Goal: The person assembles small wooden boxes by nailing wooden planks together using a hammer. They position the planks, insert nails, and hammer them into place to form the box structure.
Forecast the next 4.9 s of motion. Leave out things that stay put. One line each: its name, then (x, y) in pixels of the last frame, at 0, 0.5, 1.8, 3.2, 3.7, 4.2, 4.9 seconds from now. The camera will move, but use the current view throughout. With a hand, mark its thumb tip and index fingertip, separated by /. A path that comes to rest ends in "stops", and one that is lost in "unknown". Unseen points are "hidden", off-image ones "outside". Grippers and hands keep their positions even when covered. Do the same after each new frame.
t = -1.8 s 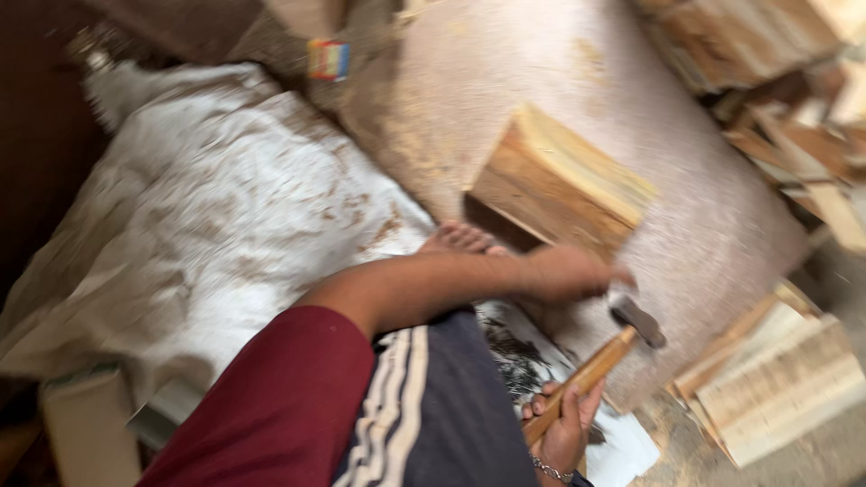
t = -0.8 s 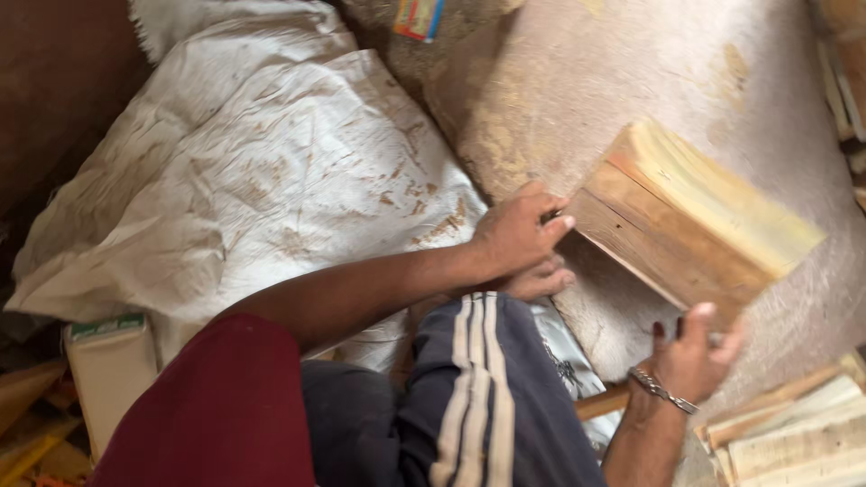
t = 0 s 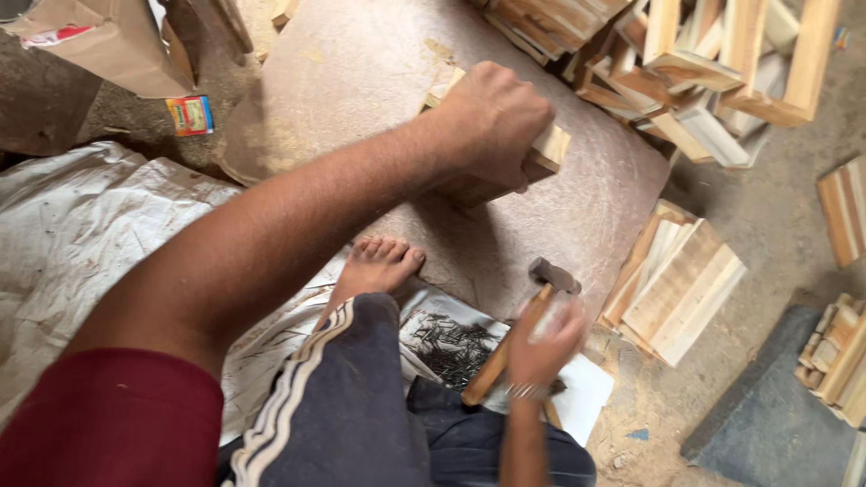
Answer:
wooden box with plank bottom: (494, 142) (493, 134) (497, 142) (479, 141) (488, 147) (500, 153) (494, 178)
ball-peen hammer with wooden handle: (521, 329) (539, 315) (609, 231) (580, 253) (528, 357) (512, 356) (512, 363)
left hand: (514, 180)/(514, 135) (516, 159)/(511, 120) (510, 169)/(506, 135) (483, 166)/(483, 115) (491, 138)/(477, 91) (522, 119)/(515, 89) (423, 149)/(403, 106)
right hand: (535, 295)/(580, 294) (516, 334)/(549, 310) (570, 278)/(616, 228) (552, 291)/(595, 239) (513, 359)/(538, 331) (489, 361)/(518, 347) (531, 263)/(577, 234)

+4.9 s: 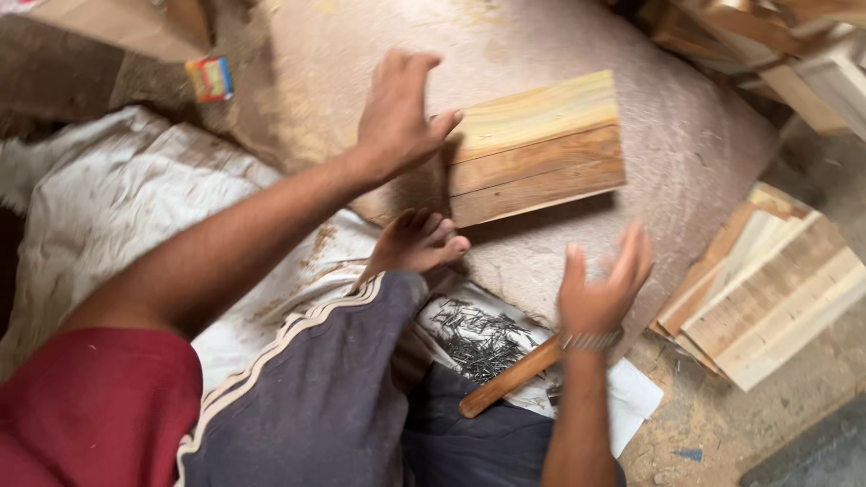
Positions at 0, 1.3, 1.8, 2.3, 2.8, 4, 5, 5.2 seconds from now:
ball-peen hammer with wooden handle: (539, 361) (538, 357) (530, 352) (523, 349) (543, 365) (626, 307) (757, 390) (686, 431)
left hand: (456, 114)/(435, 62) (442, 275)/(454, 227) (476, 311)/(481, 308) (556, 209)/(555, 206) (559, 206)/(560, 205) (563, 219)/(604, 167) (563, 193)/(588, 158) (564, 190)/(585, 161)
right hand: (574, 252)/(636, 222) (519, 359)/(556, 355) (503, 351)/(512, 348) (493, 348)/(503, 343) (525, 377)/(525, 346) (570, 337)/(621, 316) (669, 391)/(718, 385) (583, 350)/(642, 348)

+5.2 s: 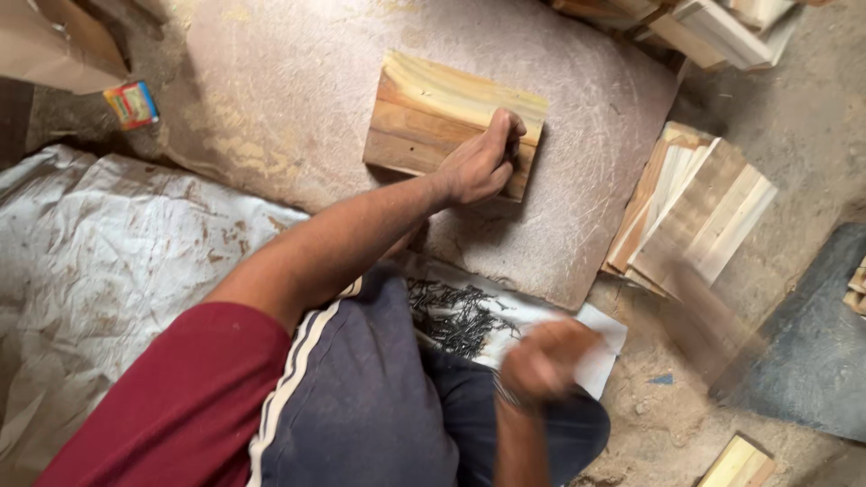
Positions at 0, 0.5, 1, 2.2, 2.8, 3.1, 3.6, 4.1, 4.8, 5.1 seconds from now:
wooden box with plank bottom: (453, 126) (453, 126) (451, 139) (423, 109) (429, 109) (426, 107) (450, 98) (447, 96) (470, 63) (448, 129)
ball-peen hammer with wooden handle: (636, 338) (540, 294) (506, 307) (505, 309) (501, 306) (501, 307) (500, 305) (498, 307) (502, 312) (518, 291)
left hand: (503, 159)/(517, 129) (494, 120)/(507, 89) (449, 136)/(427, 71) (357, 121)/(336, 92) (356, 86)/(337, 74) (354, 82)/(338, 73) (377, 118)/(367, 108) (391, 123)/(359, 141) (418, 45)/(400, 3) (400, 137)/(376, 106)
right hand: (545, 298)/(593, 282) (506, 317)/(554, 295) (488, 320)/(521, 299) (484, 317)/(517, 295) (482, 316)/(513, 299) (481, 316)/(513, 301) (480, 315)/(511, 300) (480, 315)/(511, 300) (494, 318)/(494, 302) (498, 320)/(533, 296)

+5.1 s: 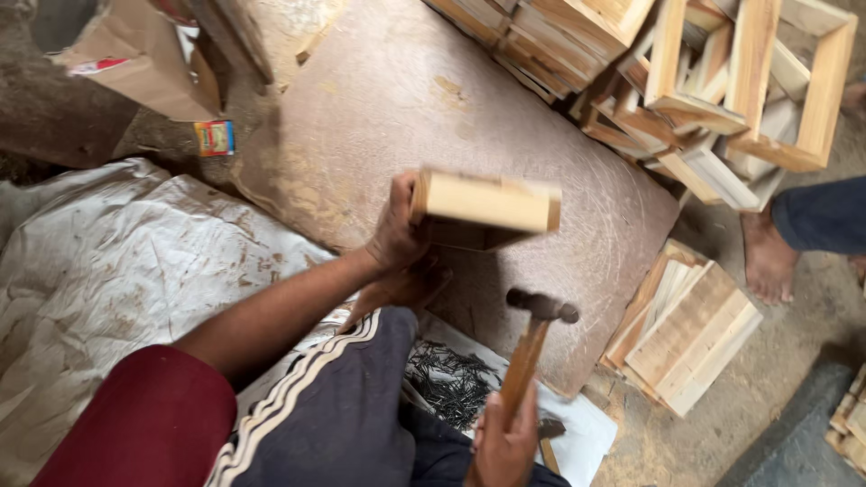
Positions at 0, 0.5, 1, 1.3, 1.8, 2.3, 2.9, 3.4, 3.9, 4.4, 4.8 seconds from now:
wooden box with plank bottom: (484, 210) (486, 219) (482, 219) (481, 220) (482, 220) (486, 170) (531, 217) outside outside stops
ball-peen hammer with wooden handle: (521, 368) (540, 342) (546, 375) (548, 371) (527, 356) (528, 363) (517, 340) stops
open rectangular wooden frame: (710, 57) (710, 57) (710, 57) (710, 57) (710, 57) (710, 57) (710, 57) (710, 57) (710, 57) (716, 52) (607, 264)
left hand: (438, 208)/(423, 179) (438, 217)/(431, 194) (443, 214)/(429, 195) (447, 219)/(430, 199) (446, 223)/(428, 196) (450, 174)/(441, 159) (460, 234)/(454, 222) (434, 332)/(428, 323) (429, 329)/(428, 317) (435, 318)/(428, 309) (452, 236)/(441, 205)
right hand: (495, 395)/(530, 377) (505, 383)/(553, 353) (510, 374)/(559, 345) (506, 402)/(558, 379) (498, 390)/(550, 371) (518, 364)/(547, 349) (554, 280)/(570, 261) outside (616, 25)/outside (644, 117)/(662, 123) (639, 355)/(630, 342)

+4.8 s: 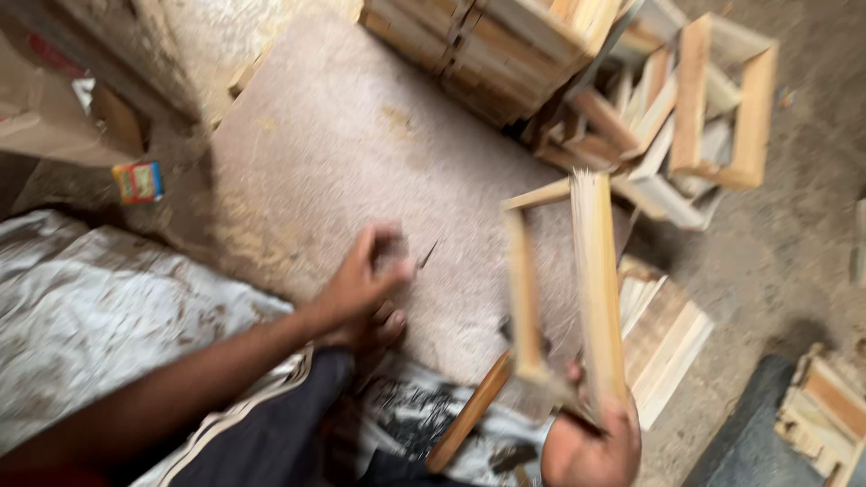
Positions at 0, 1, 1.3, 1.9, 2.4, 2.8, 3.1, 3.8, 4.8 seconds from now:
open rectangular wooden frame: (566, 298) (453, 269) (467, 222) (426, 251) stops
striped wooden plank panel: (660, 352) (660, 352) (660, 352) (660, 352) (660, 352) (660, 352) (660, 352) (590, 408) (428, 247)
left hand: (410, 271)/(398, 237) (375, 210)/(390, 215) (375, 168)/(391, 155) (419, 271)/(411, 259) (389, 212)/(380, 202) (421, 291)/(424, 214) (430, 355)/(434, 308) (473, 312)/(476, 252) (357, 235)/(344, 210)
right hand: (602, 386)/(593, 370) (551, 306)/(524, 314) (559, 290)/(548, 283) (450, 324)/(461, 310) (446, 324)/(461, 310) (478, 350)/(502, 332) (606, 361)/(681, 369) outside/(598, 420) (462, 323)/(521, 289)

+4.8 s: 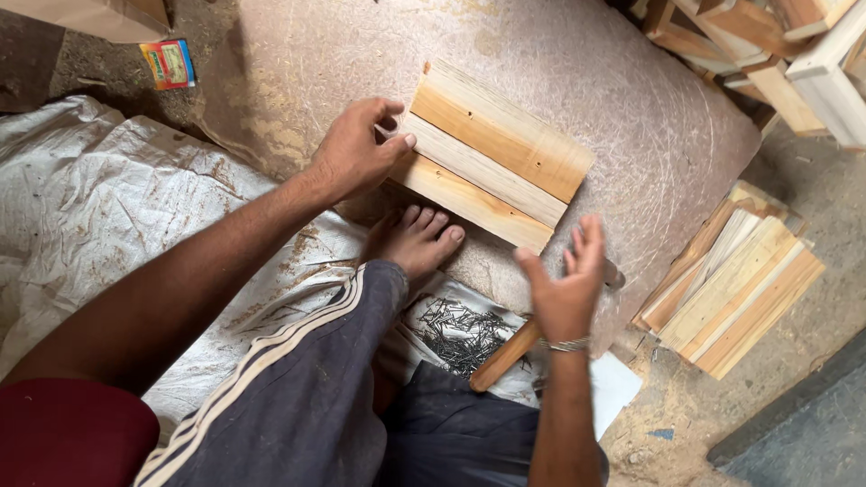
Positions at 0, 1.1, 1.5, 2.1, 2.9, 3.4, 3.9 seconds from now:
ball-peen hammer with wooden handle: (525, 338) (525, 338) (525, 338) (525, 338) (542, 316) (545, 317) (580, 212)
striped wooden plank panel: (490, 157) (488, 140) (484, 137) (451, 141) (466, 142) (472, 147) (472, 147)
left hand: (409, 138)/(395, 107) (394, 129)/(392, 107) (388, 128)/(385, 106) (349, 128)/(347, 99) (476, 166)/(476, 83) (497, 161)/(492, 92) (506, 166)/(502, 94)
right hand: (522, 247)/(596, 213) (511, 228)/(546, 192) (508, 225)/(542, 193) (468, 226)/(511, 194) (512, 307)/(549, 305) (513, 315)/(521, 305) (550, 242)/(610, 206)

